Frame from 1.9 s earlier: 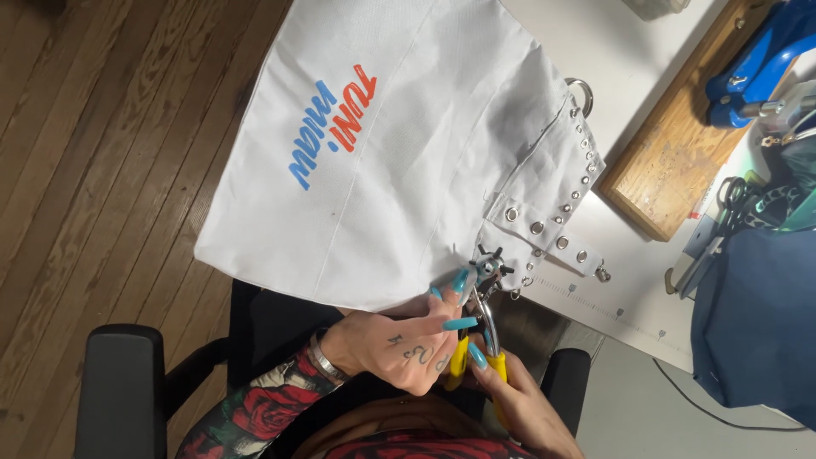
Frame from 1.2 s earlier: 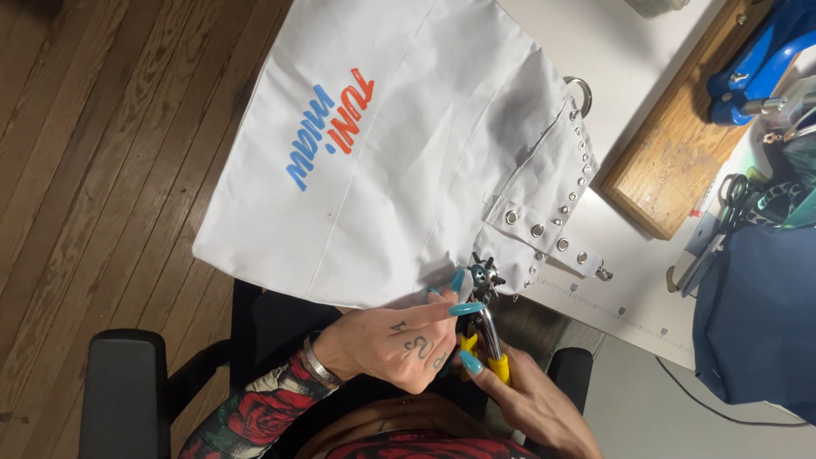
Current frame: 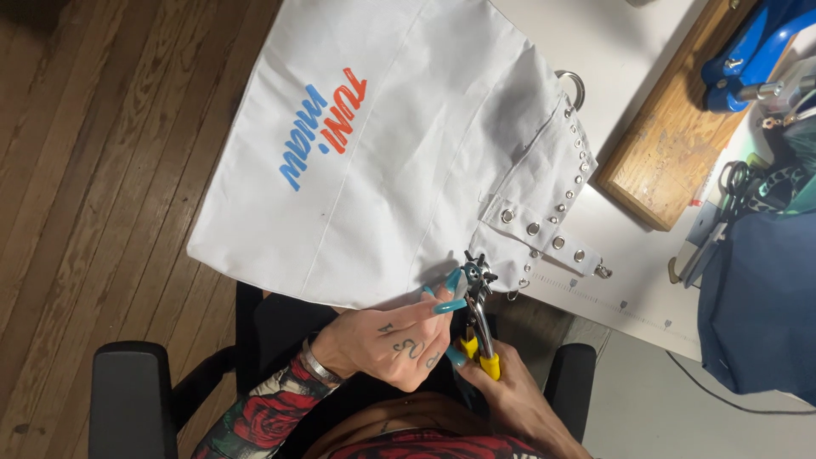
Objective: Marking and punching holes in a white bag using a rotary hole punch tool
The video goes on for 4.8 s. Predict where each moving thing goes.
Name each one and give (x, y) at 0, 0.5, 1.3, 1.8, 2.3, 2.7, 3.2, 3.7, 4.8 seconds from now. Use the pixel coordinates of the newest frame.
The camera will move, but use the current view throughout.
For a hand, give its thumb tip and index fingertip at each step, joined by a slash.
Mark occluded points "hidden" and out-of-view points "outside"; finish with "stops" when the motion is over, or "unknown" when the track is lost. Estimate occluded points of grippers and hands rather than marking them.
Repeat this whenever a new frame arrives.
white studded bag with logo: (388, 154) (380, 152) (375, 164) (379, 162) (380, 160) (379, 164) (382, 158) (393, 165) (406, 163)
left hand: (439, 328)/(445, 302) (455, 272)/(453, 257) (445, 329)/(452, 283) (446, 316)/(451, 286) (448, 323)/(447, 292) (444, 314)/(446, 292) (455, 304)/(453, 292) (460, 295)/(456, 262) (473, 293)/(467, 279)
right hand: (459, 363)/(478, 374) (443, 361)/(462, 381) (461, 347)/(445, 356) (462, 353)/(450, 356) (455, 345)/(447, 372) (458, 351)/(458, 376) (450, 349)/(458, 370) (453, 355)/(439, 372) (458, 349)/(457, 376)

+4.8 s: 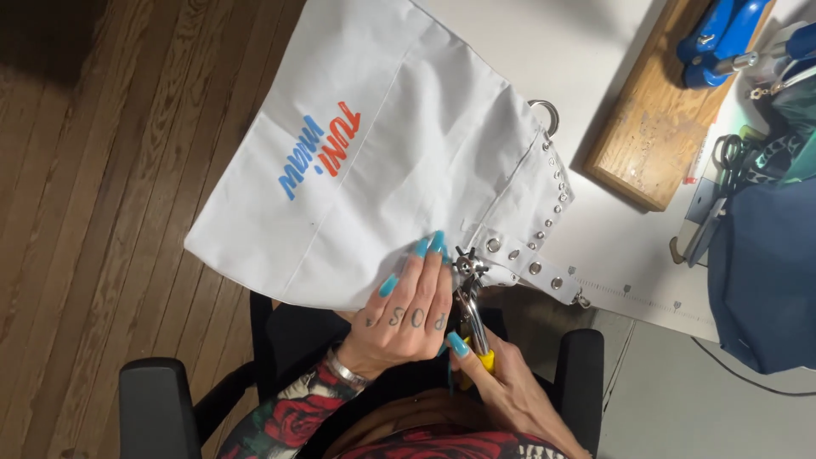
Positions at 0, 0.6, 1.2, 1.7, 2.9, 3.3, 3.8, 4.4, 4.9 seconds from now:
left hand: (454, 283)/(450, 271) (447, 281)/(435, 260) (449, 250)/(438, 262) (454, 260)/(440, 275) (448, 245)/(445, 241) (450, 271)/(438, 279) (442, 257)/(433, 272) (448, 261)/(437, 266) (446, 267)/(437, 275)
right hand: (454, 342)/(457, 369) (456, 345)/(433, 363) (457, 346)/(447, 362) (453, 344)/(448, 357) (452, 341)/(462, 351) (453, 348)/(485, 360) (454, 344)/(448, 351) (453, 344)/(455, 351) (454, 348)/(460, 352)

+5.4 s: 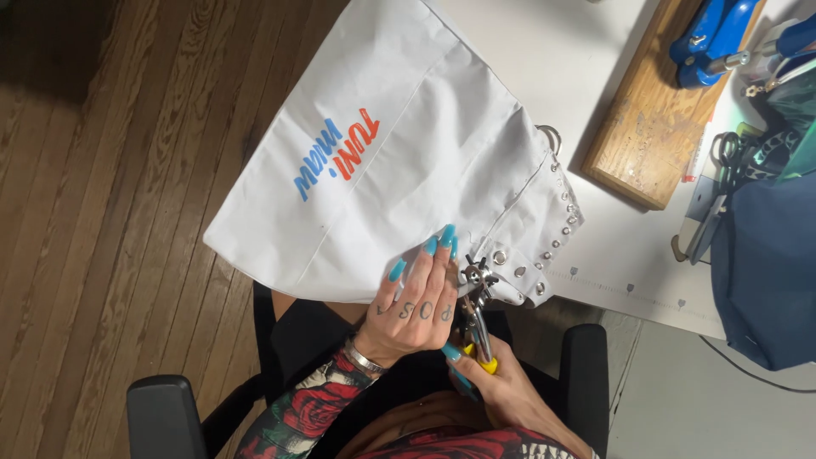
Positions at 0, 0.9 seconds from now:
white studded bag with logo: (394, 171) (466, 189)
yellow-handled rotary hole punch: (474, 320) (568, 394)
left hand: (455, 283)/(450, 269) (544, 291)/(536, 271)
right hand: (451, 355)/(468, 363) outside/(500, 415)

